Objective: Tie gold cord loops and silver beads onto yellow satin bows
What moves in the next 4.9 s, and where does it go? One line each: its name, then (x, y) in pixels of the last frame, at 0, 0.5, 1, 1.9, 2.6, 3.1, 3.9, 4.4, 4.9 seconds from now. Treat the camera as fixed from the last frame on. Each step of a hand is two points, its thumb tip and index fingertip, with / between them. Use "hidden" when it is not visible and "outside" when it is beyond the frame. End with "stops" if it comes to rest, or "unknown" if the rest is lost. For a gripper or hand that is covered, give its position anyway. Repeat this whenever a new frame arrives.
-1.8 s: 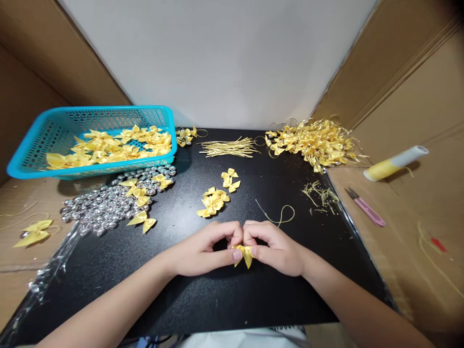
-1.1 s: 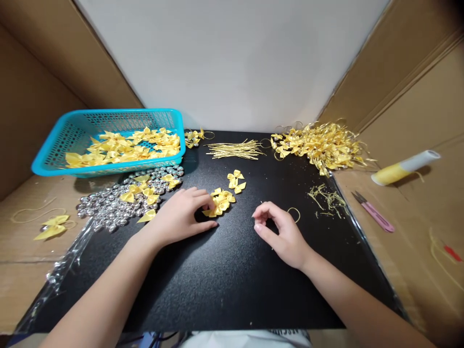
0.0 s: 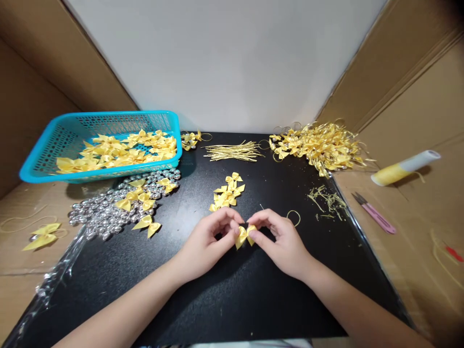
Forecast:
yellow satin bow: (245, 235) (245, 241) (245, 245) (244, 263) hidden hidden hidden hidden hidden
yellow satin bow: hidden hidden hidden hidden hidden (215, 206) (237, 226) (250, 232) (249, 232)
left hand: (243, 228)/(242, 227) (242, 242)/(239, 247) (239, 243)/(234, 246) (247, 260)/(229, 258) (169, 182)/(157, 184) (213, 213)/(216, 211) (234, 224)/(228, 228) (246, 230)/(245, 226) (243, 231)/(245, 236)
right hand: (250, 232)/(248, 225) (248, 242)/(249, 248) (249, 244)/(248, 248) (248, 264)/(261, 262) (263, 219)/(264, 217) (255, 228)/(258, 226) (245, 244)/(238, 227) (244, 232)/(246, 244) (253, 224)/(259, 253)

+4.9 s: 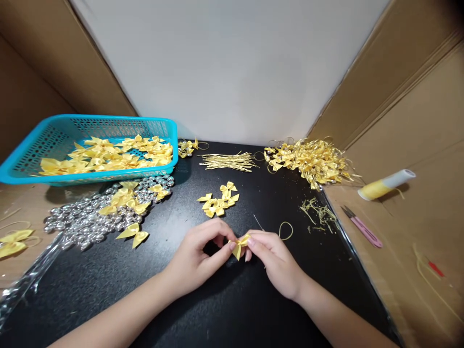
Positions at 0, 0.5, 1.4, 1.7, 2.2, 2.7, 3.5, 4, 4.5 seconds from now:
yellow satin bow: (241, 244) (236, 243) (237, 248) (237, 251) (238, 251) (238, 262) (239, 277) (240, 281) (230, 244)
left hand: (236, 243)/(237, 248) (235, 244)/(238, 239) (233, 245)/(236, 249) (233, 248)/(234, 251) (232, 248)/(229, 249) (235, 258)/(232, 258) (237, 271)/(226, 273) (239, 275)/(224, 274) (226, 248)/(209, 249)
right hand: (246, 236)/(251, 266) (235, 256)/(236, 243) (246, 247)/(243, 250) (243, 250)/(246, 254) (243, 246)/(243, 248) (242, 256)/(247, 259) (243, 269)/(254, 276) (242, 277)/(256, 280) (246, 255)/(249, 252)

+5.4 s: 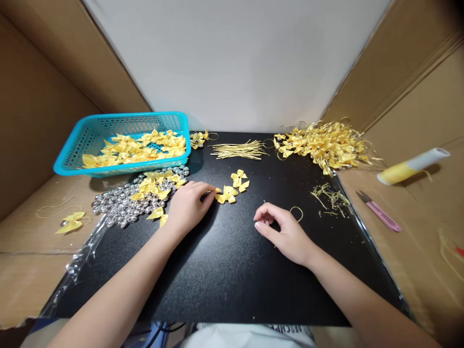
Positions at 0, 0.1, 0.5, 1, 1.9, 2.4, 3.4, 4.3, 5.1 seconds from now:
yellow satin bow: (218, 191) (216, 187) (251, 220) (252, 227) (249, 235) (250, 247) (251, 225) hidden hidden
yellow satin bow: hidden hidden (224, 197) (224, 197) (224, 197) (224, 197) (224, 197) (222, 197) (248, 224)
left hand: (215, 192)/(216, 194) (216, 189)/(215, 191) (246, 219)/(247, 215) (246, 229)/(246, 234) (246, 231)/(241, 236) (251, 240)/(240, 246) (244, 225)/(238, 225) (221, 202)/(221, 197) (243, 223)/(242, 223)
right hand: (256, 225)/(257, 226) (257, 223)/(257, 223) (254, 221)/(255, 219) (256, 229)/(255, 231) (254, 233)/(258, 236) (253, 249)/(269, 251) (252, 232)/(256, 220) (258, 220)/(261, 217) (256, 222)/(251, 224)

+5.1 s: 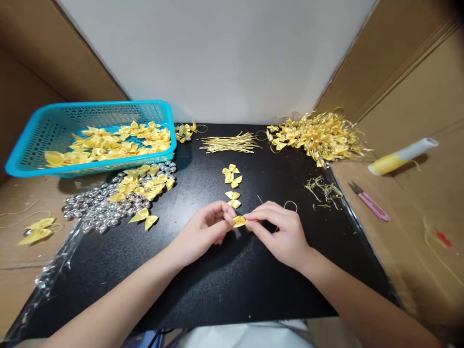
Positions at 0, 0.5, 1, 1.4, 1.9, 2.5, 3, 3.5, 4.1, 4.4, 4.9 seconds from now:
yellow satin bow: (241, 222) (243, 232) (242, 232) (244, 231) (243, 233) (240, 251) (240, 250) hidden hidden hidden hidden
yellow satin bow: (233, 199) (233, 199) (233, 199) (233, 199) (233, 199) (233, 199) (233, 199) (232, 200) (229, 216) (233, 219) (236, 228)
left hand: (236, 222)/(235, 221) (237, 229)/(238, 235) (237, 230)/(240, 235) (238, 230)/(236, 233) (238, 236)/(232, 239) (245, 245)/(225, 248) (246, 244)/(223, 246) (169, 178)/(162, 191) (224, 210)/(227, 204) (231, 218)/(233, 212) (232, 223)/(235, 221)
right hand: (249, 221)/(244, 222) (246, 230)/(248, 234) (245, 231)/(249, 235) (247, 231)/(250, 235) (244, 234)/(247, 238) (241, 243)/(255, 248) (242, 244)/(256, 248) (243, 227)/(234, 209) (239, 234)/(230, 222) (241, 224)/(238, 219) (243, 223)/(240, 225)

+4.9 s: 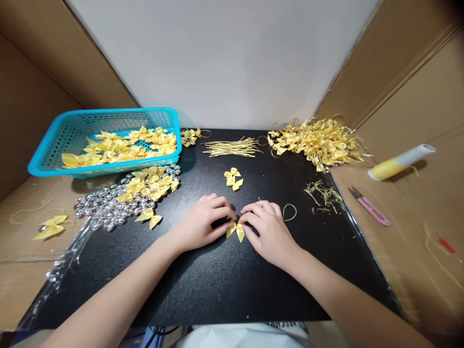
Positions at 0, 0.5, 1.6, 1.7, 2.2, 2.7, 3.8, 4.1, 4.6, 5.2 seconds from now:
yellow satin bow: (236, 229) (237, 240) (237, 243) (237, 243) (239, 237) (237, 232) (173, 189) stops
yellow satin bow: (236, 184) (236, 184) (236, 184) (236, 184) (236, 184) (236, 184) (239, 198) (244, 223) (243, 217) (245, 221)
left hand: (233, 224)/(235, 222) (233, 237)/(232, 236) (237, 241)/(225, 241) (237, 240)/(224, 241) (227, 235)/(225, 239) (230, 229)/(228, 230) (237, 223)/(244, 208) (247, 229)/(248, 216) (244, 219)/(243, 219) (242, 221)/(242, 215)
right hand: (243, 225)/(240, 227) (245, 234)/(243, 236) (249, 236)/(248, 241) (249, 237)/(248, 241) (251, 230)/(251, 235) (246, 223)/(246, 225) (251, 216)/(248, 213) (245, 219)/(243, 213) (248, 216)/(250, 211) (248, 217)/(249, 213)

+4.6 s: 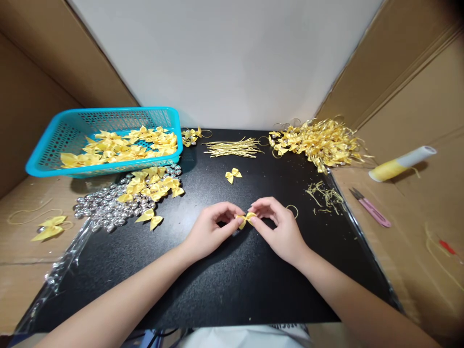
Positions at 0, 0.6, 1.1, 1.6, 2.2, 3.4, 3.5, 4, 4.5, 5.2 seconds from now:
yellow satin bow: (246, 218) (247, 223) (246, 226) (245, 230) (249, 244) hidden hidden hidden hidden hidden
yellow satin bow: (233, 175) (233, 175) (233, 175) (233, 175) (233, 175) (233, 176) (233, 185) (228, 203) (238, 215) (245, 245)
left hand: (246, 220)/(245, 220) (244, 222)/(244, 216) (241, 224)/(239, 226) (242, 228)/(236, 232) (249, 233)/(237, 243) (236, 207)/(237, 187) (234, 204)/(234, 191) (236, 206)/(232, 197) (233, 200)/(231, 206) (250, 253)/(246, 241)
right hand: (250, 217)/(252, 212) (250, 218)/(251, 214) (249, 222)/(249, 226) (249, 228)/(251, 232) (247, 226)/(259, 242) (259, 207)/(258, 212) (260, 207)/(259, 212) (256, 211)/(256, 212) (254, 213)/(252, 208) (253, 219)/(250, 219)

